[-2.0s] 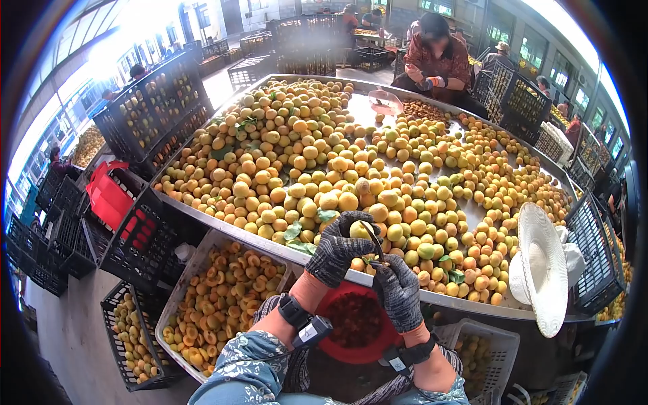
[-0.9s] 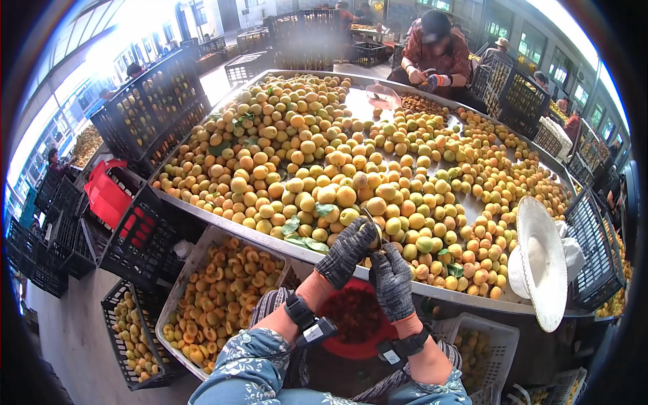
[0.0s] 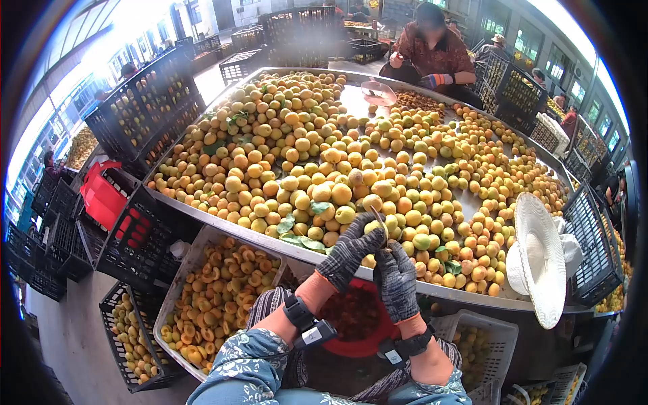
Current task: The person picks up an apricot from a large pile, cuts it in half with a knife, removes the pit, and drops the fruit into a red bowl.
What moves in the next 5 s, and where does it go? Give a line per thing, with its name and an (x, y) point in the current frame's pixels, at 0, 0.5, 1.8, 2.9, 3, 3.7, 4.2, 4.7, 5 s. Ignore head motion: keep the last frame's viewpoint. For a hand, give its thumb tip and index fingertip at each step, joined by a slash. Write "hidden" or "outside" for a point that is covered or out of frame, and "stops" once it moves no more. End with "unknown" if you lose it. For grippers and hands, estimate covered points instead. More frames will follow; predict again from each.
curved knife with red handle: (386, 239) (384, 239) (380, 240) (409, 237) (403, 235) (437, 233) (420, 234) (432, 234) (467, 229)
yellow-green apricot: (375, 232) (373, 232) (373, 232) (384, 247) (385, 252) (390, 253) (384, 258) (388, 256) (398, 264)
left hand: (381, 230)/(382, 219) (371, 234)/(373, 222) (376, 227)/(378, 232) (382, 237)/(385, 239) (389, 246)/(393, 246) (385, 255)/(393, 247) (384, 241)/(391, 246) (394, 256)/(397, 256) (403, 278)/(409, 255)
right hand: (382, 251)/(378, 248) (377, 251)/(372, 245) (375, 253)/(378, 249) (390, 252)/(398, 230) (388, 260)/(395, 234) (418, 252)/(413, 245) (399, 254)/(399, 238) (409, 246)/(409, 239) (450, 228)/(444, 224)

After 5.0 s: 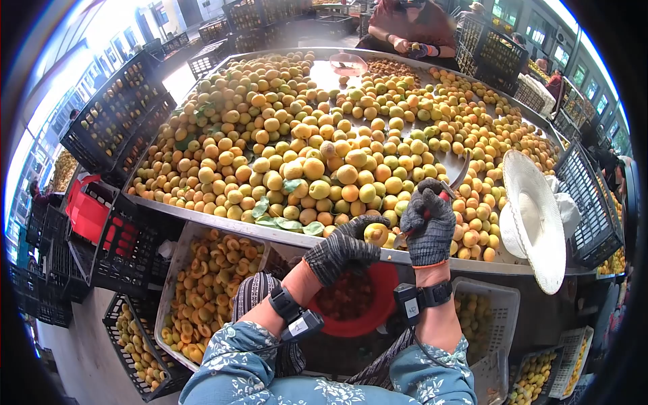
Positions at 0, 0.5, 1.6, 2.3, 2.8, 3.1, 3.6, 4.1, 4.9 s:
curved knife with red handle: (448, 190) (455, 189) (428, 191) (428, 202) (367, 210) (355, 219) (363, 238) (386, 204) (408, 197)
yellow-green apricot: (376, 235) (379, 243) (375, 246) (379, 241) (356, 222) (340, 225) (193, 263) hidden hidden
left hand: (382, 250)/(387, 224) (390, 250)/(392, 240) (390, 259)/(390, 241) (380, 242)/(378, 230) (371, 227)/(357, 217) (355, 236)/(351, 222) (206, 276)/(198, 261) (212, 230)/(211, 224) (326, 196)/(314, 178)
right hand: (428, 191)/(422, 187) (445, 186)/(433, 182) (403, 191)/(401, 194) (414, 192)/(411, 199) (356, 227)/(360, 215) (354, 235)/(359, 224) (364, 259)/(362, 252) (370, 212)/(370, 211) (391, 207)/(390, 207)

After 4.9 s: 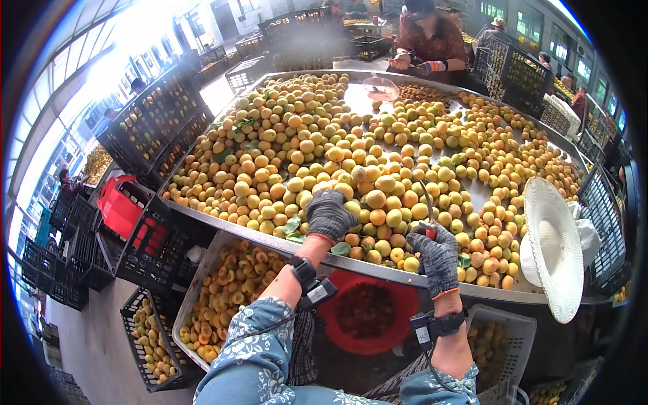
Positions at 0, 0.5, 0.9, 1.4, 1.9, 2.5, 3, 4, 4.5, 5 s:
curved knife with red handle: (430, 224) (418, 216) (468, 214) (474, 216) (459, 216) (455, 215) (382, 239) (372, 234) (380, 234) (373, 235)
yellow-green apricot: (350, 210) (367, 217) (396, 250) (406, 257) (403, 259) (384, 241) (350, 217) (357, 225) (365, 223) (353, 216)
left hand: (354, 218)/(344, 201) (378, 234)/(371, 206) (401, 267)/(404, 239) (414, 275)/(413, 245) (414, 271)/(409, 249) (401, 262)/(393, 228) (361, 230)/(365, 207) (371, 233)/(371, 217) (373, 222)/(375, 209) (358, 211)/(364, 205)
right hand: (413, 233)/(413, 232) (409, 223)/(405, 226) (455, 208)/(449, 219) (460, 208)/(452, 220) (435, 214)/(431, 217) (438, 217)/(431, 221) (383, 243)/(379, 248) (369, 242)/(366, 241) (377, 240)/(372, 243) (373, 242)/(367, 248)

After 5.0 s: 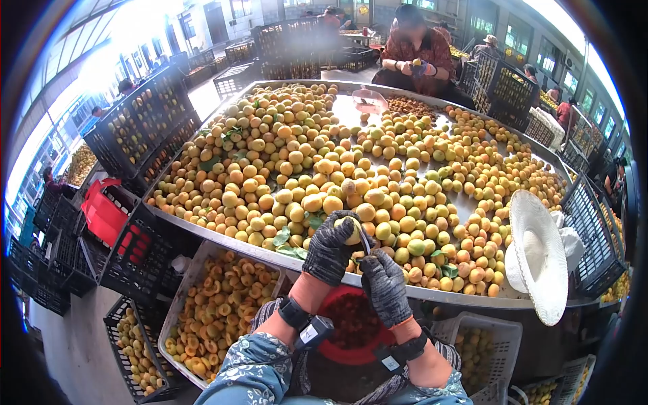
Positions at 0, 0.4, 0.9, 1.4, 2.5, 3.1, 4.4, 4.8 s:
curved knife with red handle: (368, 249) (382, 239) (376, 241) (377, 242) (362, 246) (370, 246) (376, 246) (380, 236)
yellow-green apricot: (348, 231) (368, 234) (365, 233) (368, 235) (362, 239) (368, 240) (368, 241) (375, 237)
left hand: (355, 226)/(359, 220) (371, 228)/(379, 221) (356, 221)/(367, 221) (374, 230)/(375, 224) (363, 225)/(367, 224) (373, 229)/(374, 228) (379, 237)/(370, 230) (376, 231)/(386, 230)
right hand: (368, 256)/(361, 262) (379, 254)/(375, 253) (372, 255)/(366, 253) (367, 272)/(368, 254) (364, 259)/(371, 254) (376, 258)/(377, 252) (368, 264)/(365, 256) (377, 253)/(371, 250)

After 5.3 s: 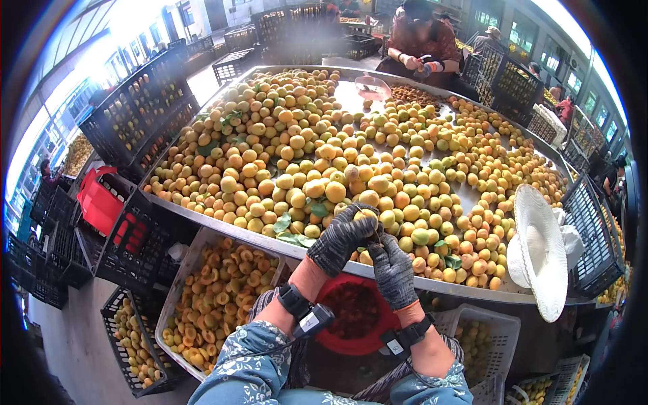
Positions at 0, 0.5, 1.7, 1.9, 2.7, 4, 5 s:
curved knife with red handle: (378, 235) (364, 236) (418, 224) (444, 221) (449, 221) (469, 222) (458, 224)
yellow-green apricot: (366, 221) (363, 234) (388, 248) (395, 242) (386, 250) (401, 272) (395, 269)
left hand: (375, 226)/(375, 211) (365, 226)/(367, 221) (390, 231)/(398, 231) (387, 241)/(395, 231) (395, 242)/(399, 241) (401, 241)/(405, 257) (407, 247)/(409, 248)
right hand: (373, 247)/(374, 236) (362, 252)/(369, 243) (399, 247)/(395, 232) (419, 245)/(414, 226) (426, 226)/(424, 218) (441, 216)/(443, 215) (455, 214)/(445, 218)

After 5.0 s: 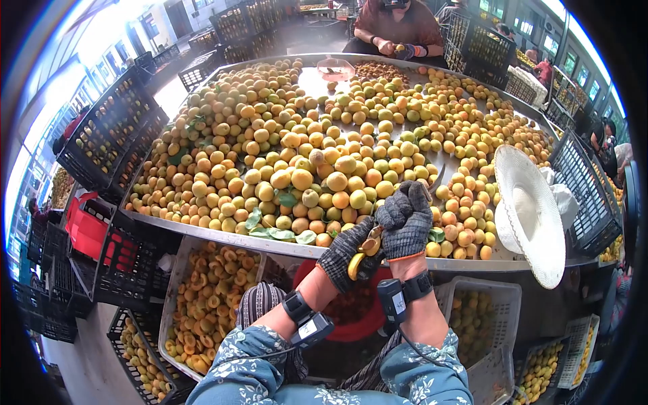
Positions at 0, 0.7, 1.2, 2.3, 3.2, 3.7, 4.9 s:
curved knife with red handle: (427, 194) (366, 212) (395, 206) (389, 199) (403, 199) (381, 202) (342, 212)
yellow-green apricot: (366, 251) (340, 242) (214, 266) hidden hidden hidden hidden
yellow-orange apricot: (280, 179) (280, 179) (280, 179) (280, 179) (283, 176) (297, 165) (327, 195)
left hand: (374, 226)/(379, 227) (335, 200)/(349, 212) (213, 244)/(221, 247) (212, 317)/(205, 305) (287, 192)/(280, 166) (293, 171)/(299, 155) (314, 191)/(331, 182)
right hand: (422, 185)/(411, 190) (348, 226)/(351, 220) (377, 219)/(370, 210) (378, 206)/(375, 203) (384, 208)/(382, 204) (367, 207)/(370, 203) (338, 223)/(337, 211)

